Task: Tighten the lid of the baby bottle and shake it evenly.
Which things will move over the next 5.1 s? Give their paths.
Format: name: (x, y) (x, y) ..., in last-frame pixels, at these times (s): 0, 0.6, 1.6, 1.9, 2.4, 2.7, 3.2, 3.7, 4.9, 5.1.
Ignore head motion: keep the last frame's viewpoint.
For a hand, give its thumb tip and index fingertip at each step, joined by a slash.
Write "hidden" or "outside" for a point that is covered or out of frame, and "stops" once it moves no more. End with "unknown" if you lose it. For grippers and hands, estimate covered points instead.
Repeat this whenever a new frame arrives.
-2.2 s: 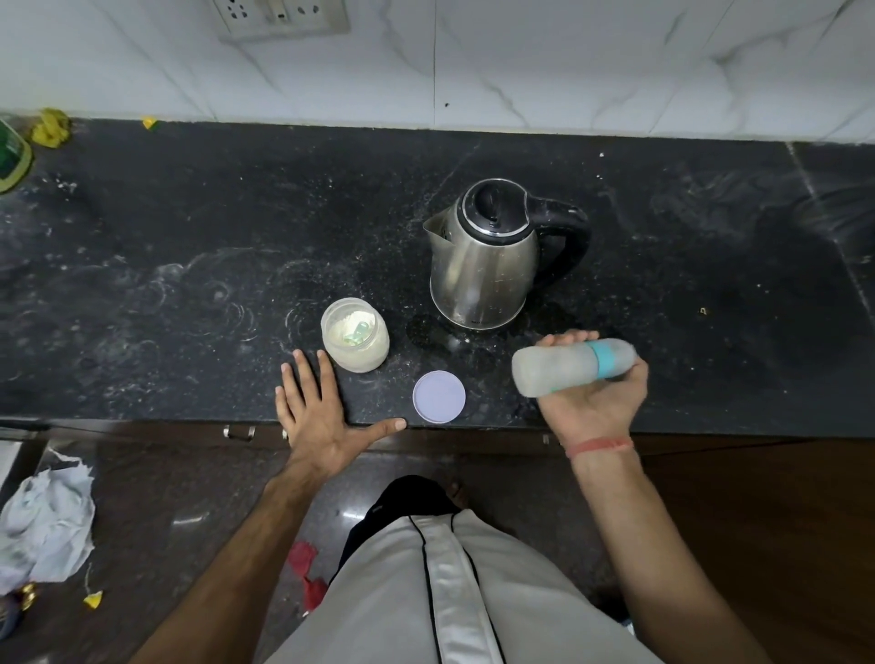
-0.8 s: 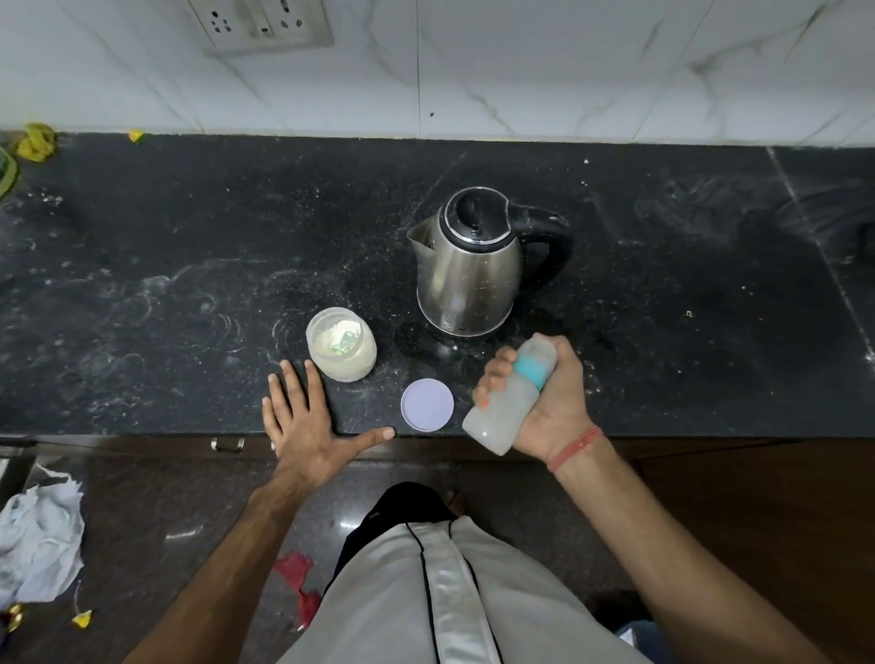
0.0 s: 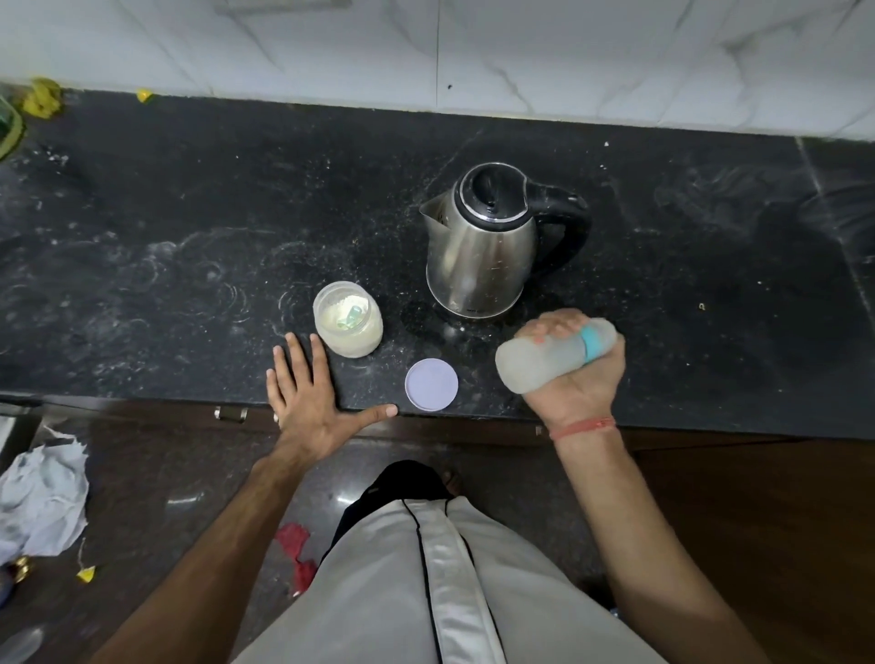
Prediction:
baby bottle with teal ring: (555, 356) (536, 354) (509, 373) (534, 358) (537, 355) (524, 381) (542, 380) (551, 359) (506, 402) (511, 389)
right hand: (578, 316)/(567, 327) (560, 322)/(549, 328) (546, 323)/(526, 340) (566, 317)/(546, 328) (569, 311)/(549, 327) (552, 321)/(531, 350) (567, 327)/(553, 352) (578, 310)/(560, 332) (527, 331)/(515, 364) (537, 328)/(521, 355)

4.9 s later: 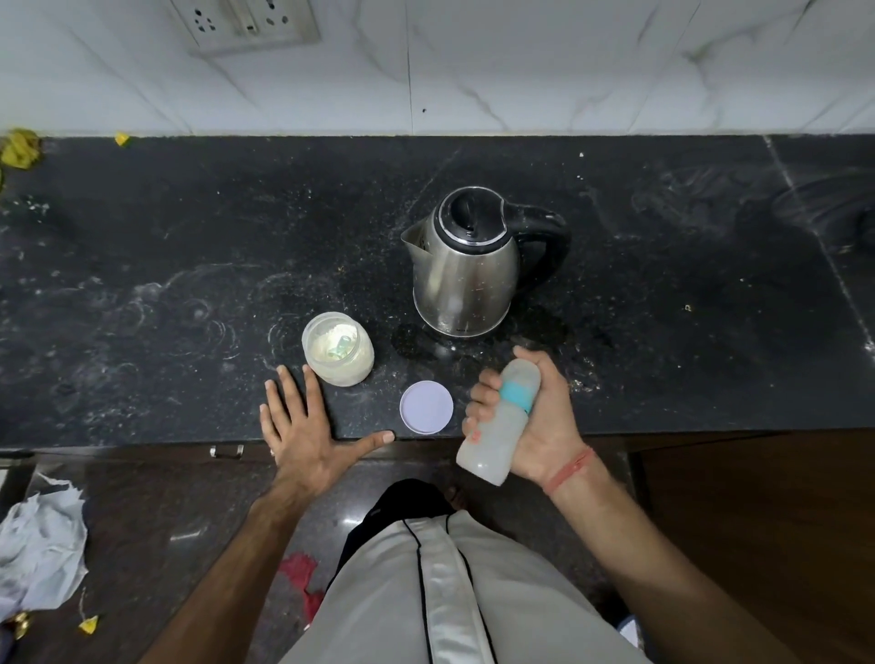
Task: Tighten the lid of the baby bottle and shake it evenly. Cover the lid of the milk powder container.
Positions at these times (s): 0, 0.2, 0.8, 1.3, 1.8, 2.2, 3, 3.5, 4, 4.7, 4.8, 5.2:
baby bottle with teal ring: (500, 422) (507, 407) (512, 397) (509, 392) (522, 386) (527, 384) (512, 390) (500, 390) (507, 371) (508, 396) stops
clear milk powder jar: (338, 349) (338, 349) (338, 349) (338, 349) (338, 349) (338, 349) (338, 349) (338, 349) (338, 349) (338, 345) (345, 350) (366, 371)
left hand: (397, 429)/(302, 365) (397, 430)/(303, 366) (398, 431)/(303, 365) (397, 431)/(303, 365) (397, 432)/(303, 366) (397, 431)/(303, 365) (397, 431)/(303, 365) (397, 431)/(302, 366) (396, 430)/(299, 366) (380, 362)/(324, 324) (385, 369)/(332, 327) (405, 394)/(354, 343)
right hand: (516, 349)/(506, 383) (525, 345)/(512, 374) (530, 338)/(514, 364) (526, 330)/(510, 357) (542, 333)/(525, 356) (552, 330)/(534, 351) (531, 334)/(514, 359) (522, 298)/(485, 362) (476, 361)/(490, 344) (463, 377)/(465, 360) (423, 418)/(419, 390) (429, 447)/(417, 380)

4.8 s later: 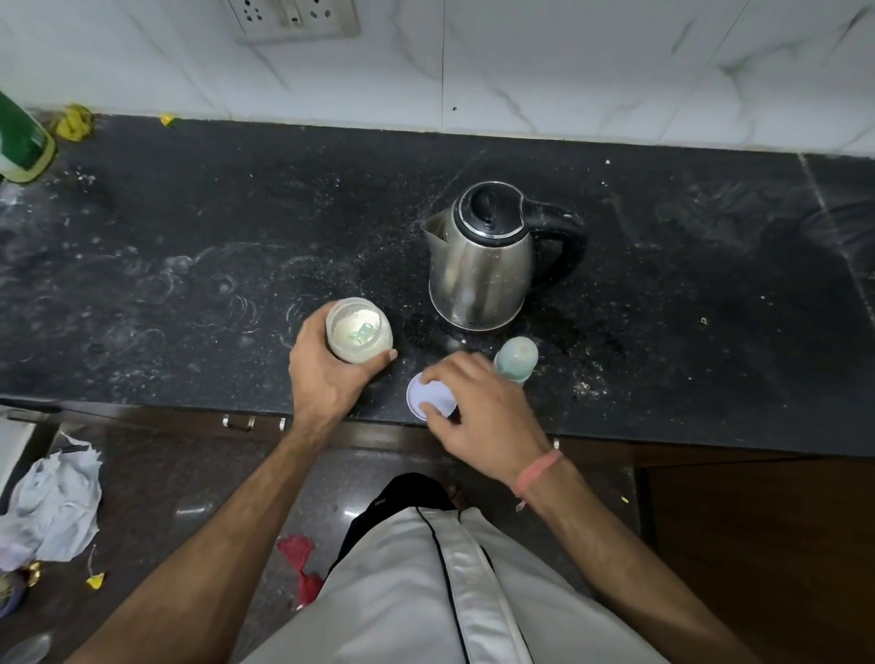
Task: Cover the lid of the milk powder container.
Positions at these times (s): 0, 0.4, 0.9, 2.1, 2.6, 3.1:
clear milk powder jar: (360, 333) (377, 353) (404, 365) (406, 372) (403, 370) (421, 371)
round lavender lid: (432, 396) (436, 401) (412, 344) (406, 354) (406, 353) (415, 352)
left hand: (396, 353)/(349, 309) (413, 378)/(368, 325) (428, 378)/(402, 326) (442, 393)/(383, 317) (440, 393)/(394, 327) (457, 372)/(393, 291)
right hand: (428, 402)/(427, 374) (432, 433)/(426, 367) (397, 378)/(422, 343) (427, 383)/(375, 338) (421, 384)/(380, 322) (467, 343)/(476, 310)

